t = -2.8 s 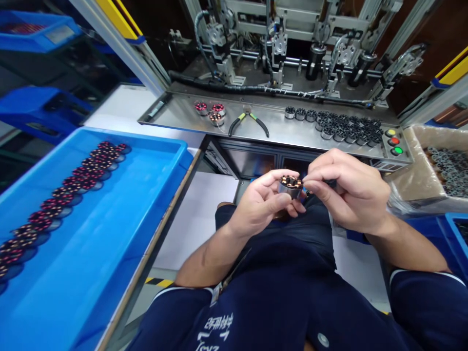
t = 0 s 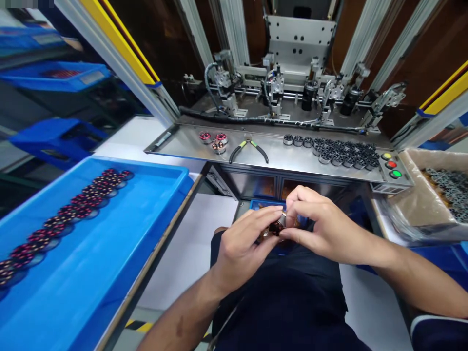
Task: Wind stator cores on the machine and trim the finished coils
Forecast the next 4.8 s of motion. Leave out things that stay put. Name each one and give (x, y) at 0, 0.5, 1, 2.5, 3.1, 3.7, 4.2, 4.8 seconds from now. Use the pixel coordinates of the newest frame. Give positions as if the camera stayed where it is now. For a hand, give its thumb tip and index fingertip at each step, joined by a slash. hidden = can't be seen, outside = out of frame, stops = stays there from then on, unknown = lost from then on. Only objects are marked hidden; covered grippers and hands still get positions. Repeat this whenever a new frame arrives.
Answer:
copper-wound stator: (279, 223) (274, 228) (275, 242) (194, 221) (188, 228) (215, 229) (238, 225) (231, 228)
green and black cutting pliers: (249, 146) (249, 146) (249, 146) (249, 146) (253, 145) (277, 252) stops
left hand: (279, 232)/(287, 214) (277, 235)/(282, 222) (276, 252)/(280, 228) (205, 231)/(201, 209) (195, 237)/(189, 215) (223, 238)/(212, 217) (243, 235)/(235, 213) (235, 237)/(232, 218)
right hand: (280, 235)/(290, 234) (278, 236)/(288, 237) (290, 231)/(298, 236) (228, 167)/(236, 151) (251, 160)/(255, 143) (281, 277)/(270, 245) (283, 283)/(262, 240) (284, 272)/(263, 242)

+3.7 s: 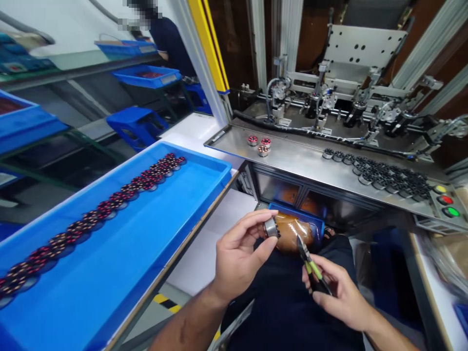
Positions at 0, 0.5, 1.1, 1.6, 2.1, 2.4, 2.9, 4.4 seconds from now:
copper-wound stator: (271, 228) (291, 230) (287, 231) (289, 236) (292, 240) (298, 246) (299, 244) (298, 238)
green and black cutting pliers: (312, 266) (316, 269) (317, 269) (312, 272) (314, 272) (313, 268) (327, 254) (330, 276)
left hand: (275, 239)/(272, 217) (292, 241)/(291, 218) (289, 241)/(290, 222) (285, 241)/(293, 231) (288, 245)/(296, 235) (292, 253)/(301, 243) (295, 260)/(300, 239) (288, 248)/(296, 234)
right hand: (314, 293)/(305, 257) (318, 301)/(306, 250) (319, 289)/(307, 252) (314, 291)/(304, 249) (314, 287)/(307, 247) (315, 285)/(307, 246) (326, 272)/(320, 236) (337, 311)/(316, 259)

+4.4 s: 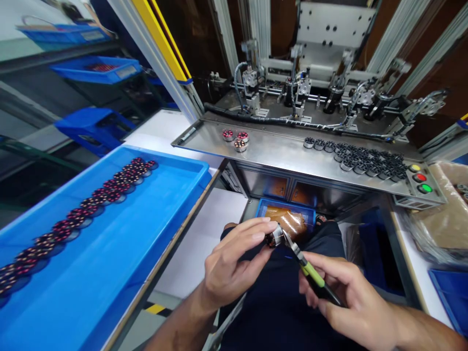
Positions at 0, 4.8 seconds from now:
copper-wound stator: (274, 236) (71, 211)
green and black cutting pliers: (310, 270) (288, 149)
left hand: (268, 247)/(267, 235) (103, 198)/(93, 195)

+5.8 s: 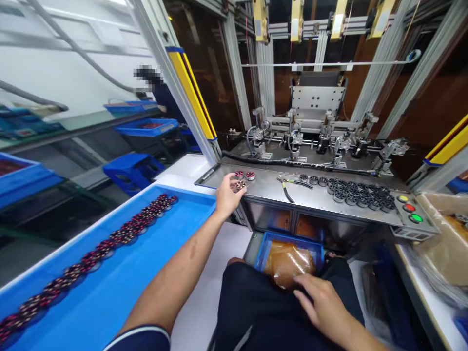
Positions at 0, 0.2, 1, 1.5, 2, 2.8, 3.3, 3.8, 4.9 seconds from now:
copper-wound stator: (240, 186) (247, 201) (288, 251) (287, 246) (290, 262) (290, 257) (286, 259) (290, 266) (286, 265)
left hand: (247, 188)/(238, 174) (254, 207)/(235, 185) (295, 271)/(273, 228) (292, 263)/(273, 225) (298, 279)/(284, 232) (292, 272)/(291, 240) (298, 273)/(289, 239) (294, 280)/(291, 252) (296, 280)/(293, 251)
right hand: (299, 287)/(291, 281) (293, 254)/(290, 246) (309, 305)/(304, 290) (292, 304)/(286, 294) (297, 279)/(307, 289) (304, 261)/(309, 269) (302, 266)/(308, 274) (306, 257)/(307, 269) (301, 271)/(302, 273)

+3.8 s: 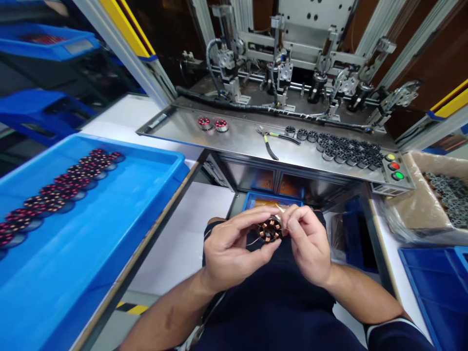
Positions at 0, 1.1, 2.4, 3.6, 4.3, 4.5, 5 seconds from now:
copper-wound stator: (270, 229) (266, 229) (265, 234) (275, 233) (280, 222) (280, 228) (279, 231)
left hand: (275, 241)/(272, 216) (277, 243)/(274, 215) (280, 251)/(278, 219) (289, 252)/(270, 213) (262, 244)/(279, 214) (252, 250)/(262, 237) (272, 247)/(281, 228)
right hand: (290, 220)/(290, 231) (283, 236)/(285, 237) (283, 250)/(287, 231) (295, 236)/(288, 241) (299, 223)/(294, 233) (299, 221)/(296, 235) (297, 239)/(290, 245)

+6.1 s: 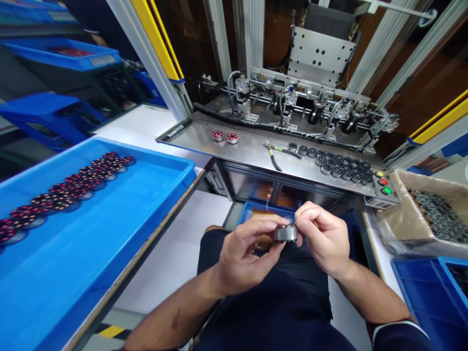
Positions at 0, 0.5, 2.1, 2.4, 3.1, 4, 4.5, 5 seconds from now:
copper-wound stator: (286, 233) (292, 235) (264, 223) (277, 247) (287, 238) (286, 214) (297, 225) (289, 224)
left hand: (282, 250)/(273, 225) (290, 240)/(295, 228) (260, 257)/(275, 206) (239, 213)/(285, 223) (278, 207)/(305, 251) (290, 237)/(278, 214) (287, 241)/(278, 196) (297, 233)/(297, 215)
right hand: (297, 221)/(297, 234) (306, 250)/(304, 240) unknown

